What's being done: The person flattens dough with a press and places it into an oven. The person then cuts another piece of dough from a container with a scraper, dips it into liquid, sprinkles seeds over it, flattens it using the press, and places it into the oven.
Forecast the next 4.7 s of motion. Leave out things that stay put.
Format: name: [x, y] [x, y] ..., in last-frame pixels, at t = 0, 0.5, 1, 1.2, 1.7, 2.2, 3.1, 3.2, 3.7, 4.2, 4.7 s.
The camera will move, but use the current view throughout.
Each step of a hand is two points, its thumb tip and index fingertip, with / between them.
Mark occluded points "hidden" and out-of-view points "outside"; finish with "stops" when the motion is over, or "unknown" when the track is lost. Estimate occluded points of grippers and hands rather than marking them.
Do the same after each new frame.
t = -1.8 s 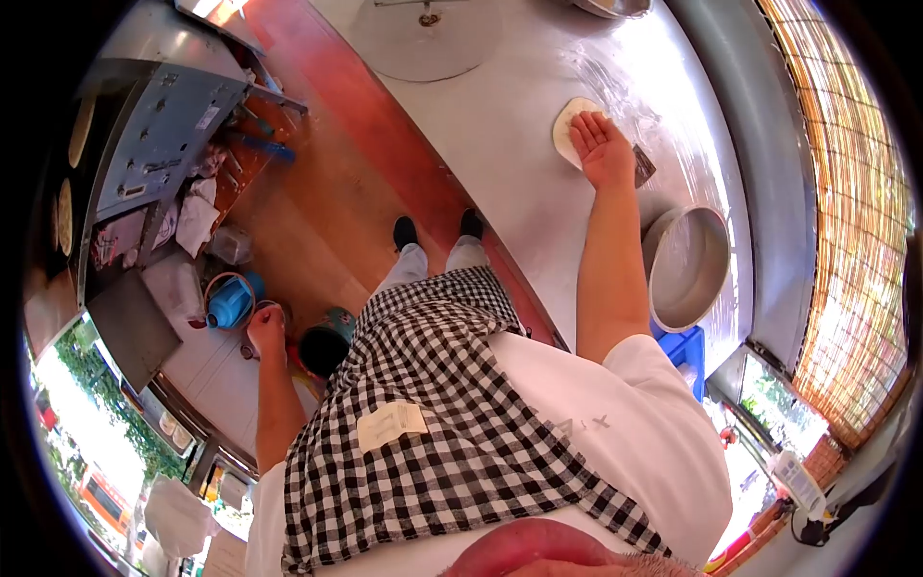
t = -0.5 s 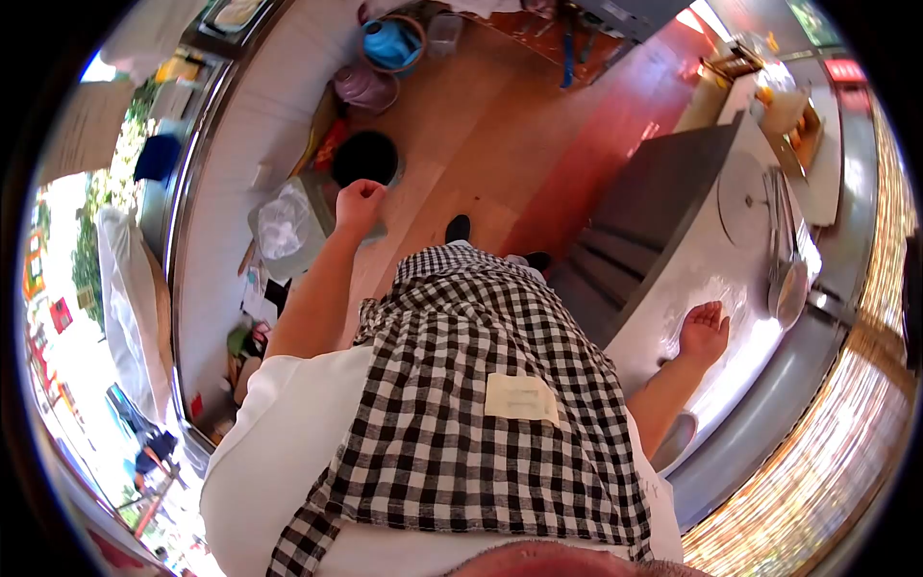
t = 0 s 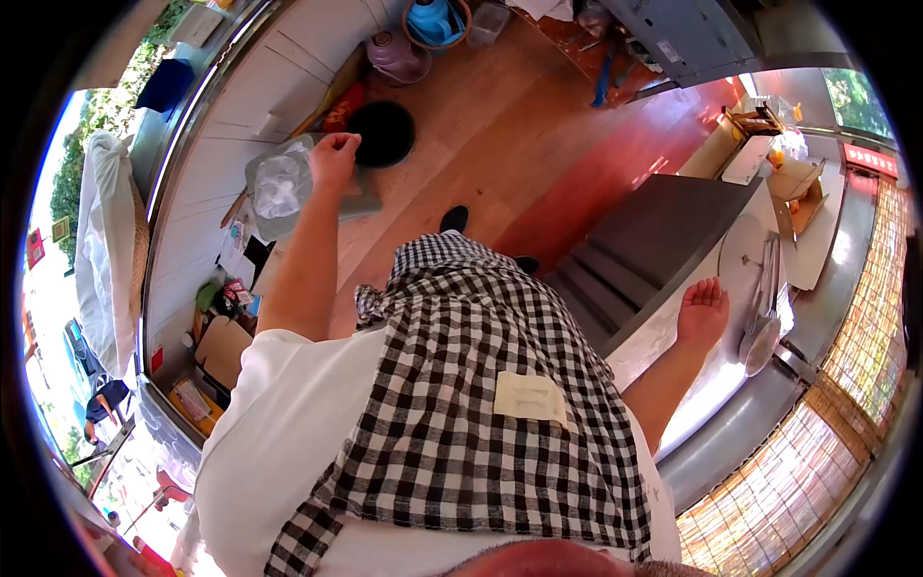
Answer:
left hand: [359, 138]/[355, 143] [358, 139]/[355, 144] [348, 126]/[342, 131] [336, 111]/[332, 113] [350, 102]/[345, 103] [356, 107]/[353, 109] [615, 179]/[612, 171] [651, 209]/[647, 199] [706, 270]/[705, 263] [738, 302]/[737, 299] [718, 320]/[718, 317]
right hand: [725, 293]/[715, 281] [715, 317]/[705, 306] [712, 311]/[701, 300] [710, 316]/[701, 305] [703, 337]/[694, 326] [707, 339]/[699, 328] [701, 405]/[699, 397] [711, 392]/[711, 388] [723, 379]/[720, 372] [696, 449]/[693, 443] [621, 460]/[618, 454]

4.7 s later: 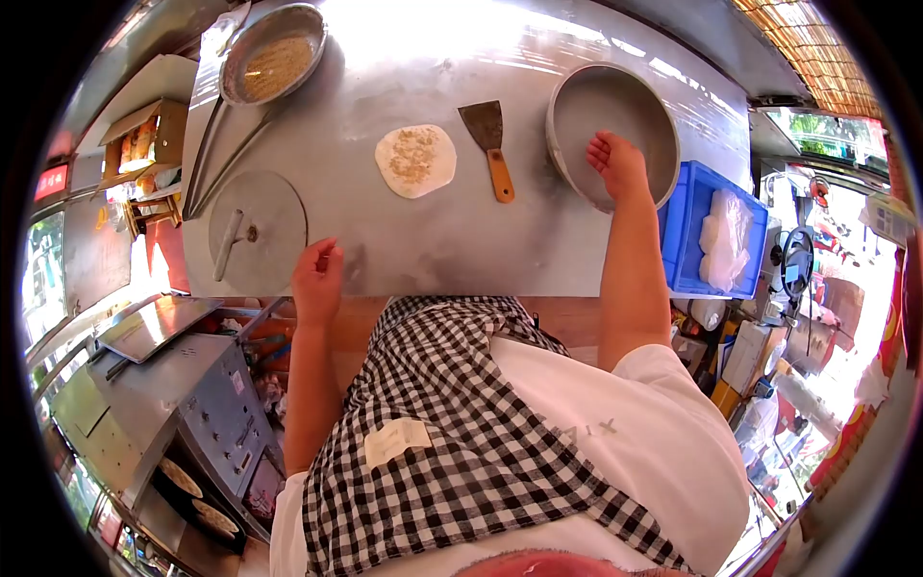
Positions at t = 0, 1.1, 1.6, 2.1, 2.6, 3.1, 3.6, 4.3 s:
round metal press with handle: [257, 232] [257, 232] [279, 218] [404, 157] [411, 166] [415, 166] [410, 166] [407, 166]
metal scraper with wooden handle: [492, 147] [493, 146] [519, 133] stops
left hand: [336, 250]/[332, 242] [219, 265]/[202, 258] [261, 227]/[251, 227] [397, 162]/[385, 152] [329, 164]/[333, 151] [411, 170]/[397, 121] [413, 170]/[397, 119] [413, 176]/[399, 113]
right hand: [601, 132]/[594, 135] [465, 139]/[471, 129] [497, 156]/[504, 127] [504, 179]/[513, 147] [457, 157]/[456, 125] [421, 150]/[421, 116] [415, 147]/[415, 111] [411, 159]/[408, 114]

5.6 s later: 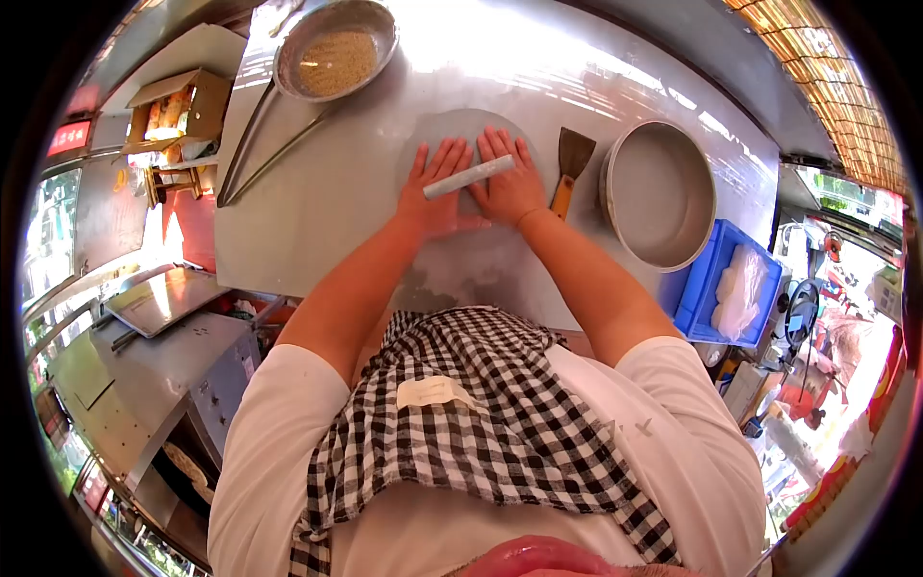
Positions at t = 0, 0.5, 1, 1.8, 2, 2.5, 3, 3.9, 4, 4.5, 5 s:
round metal press with handle: [469, 179] [469, 180] [470, 180] [470, 179] [471, 179] [470, 177] [471, 177] [465, 178] [467, 178] [469, 182] [335, 187]
left hand: [483, 222]/[465, 147] [477, 204]/[457, 127] [483, 212]/[465, 138] [477, 199]/[455, 136] [476, 199]/[455, 138] unknown
right hand: [469, 183]/[482, 137] [468, 178]/[485, 129] [469, 178]/[498, 127] [471, 179]/[502, 129] [474, 179]/[500, 129] [468, 176]/[493, 126] [468, 177]/[497, 126] [472, 179]/[502, 130] [474, 180]/[501, 131] [552, 178]/[575, 145] [549, 186]/[559, 167]

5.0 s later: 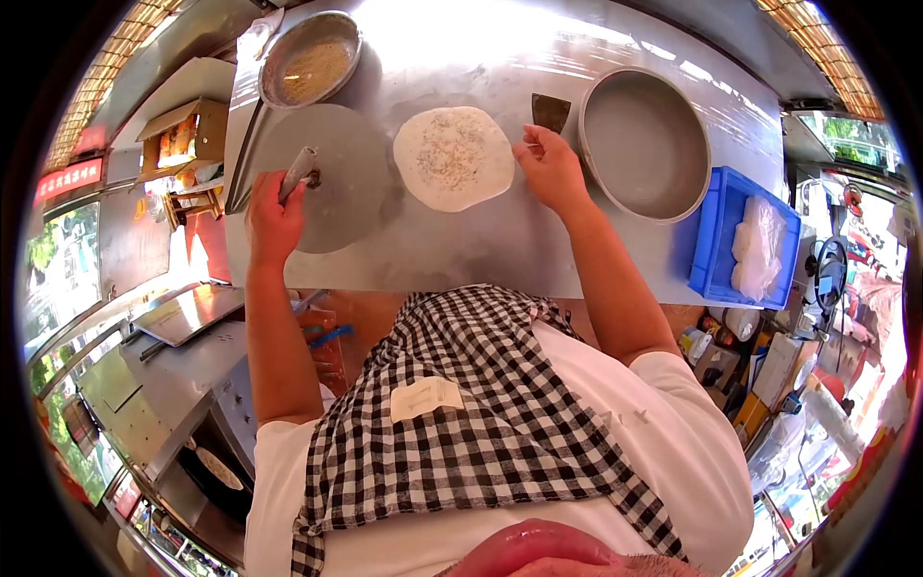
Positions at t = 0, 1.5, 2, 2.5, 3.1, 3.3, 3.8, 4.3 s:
round seeded dough piece: [453, 157] [441, 158] [387, 196] [352, 314] [263, 496] [251, 542] [223, 535] [235, 489]
round metal press with handle: [316, 177] [303, 225] stops
left hand: [301, 182]/[292, 175] [402, 183]/[395, 167] [388, 187]/[404, 174] [383, 285]/[371, 284] [263, 479]/[256, 476] [246, 524]/[238, 526] [218, 528]/[220, 529] [222, 472]/[213, 468]
right hand: [517, 147]/[527, 129] [467, 135]/[479, 144] [375, 246]/[383, 232] [392, 365]/[377, 350] [334, 487]/[326, 474] [315, 521]/[308, 506] [278, 483]/[276, 469] [269, 477]/[267, 463]

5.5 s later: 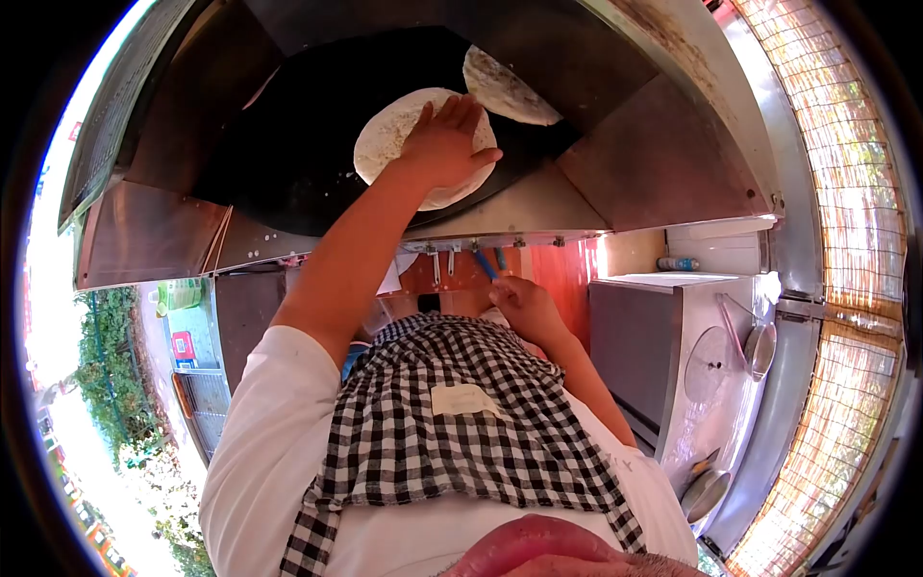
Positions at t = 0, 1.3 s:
round seeded dough piece: [423, 147] [455, 134]
left hand: [496, 151]/[472, 104] [450, 185]/[432, 125]

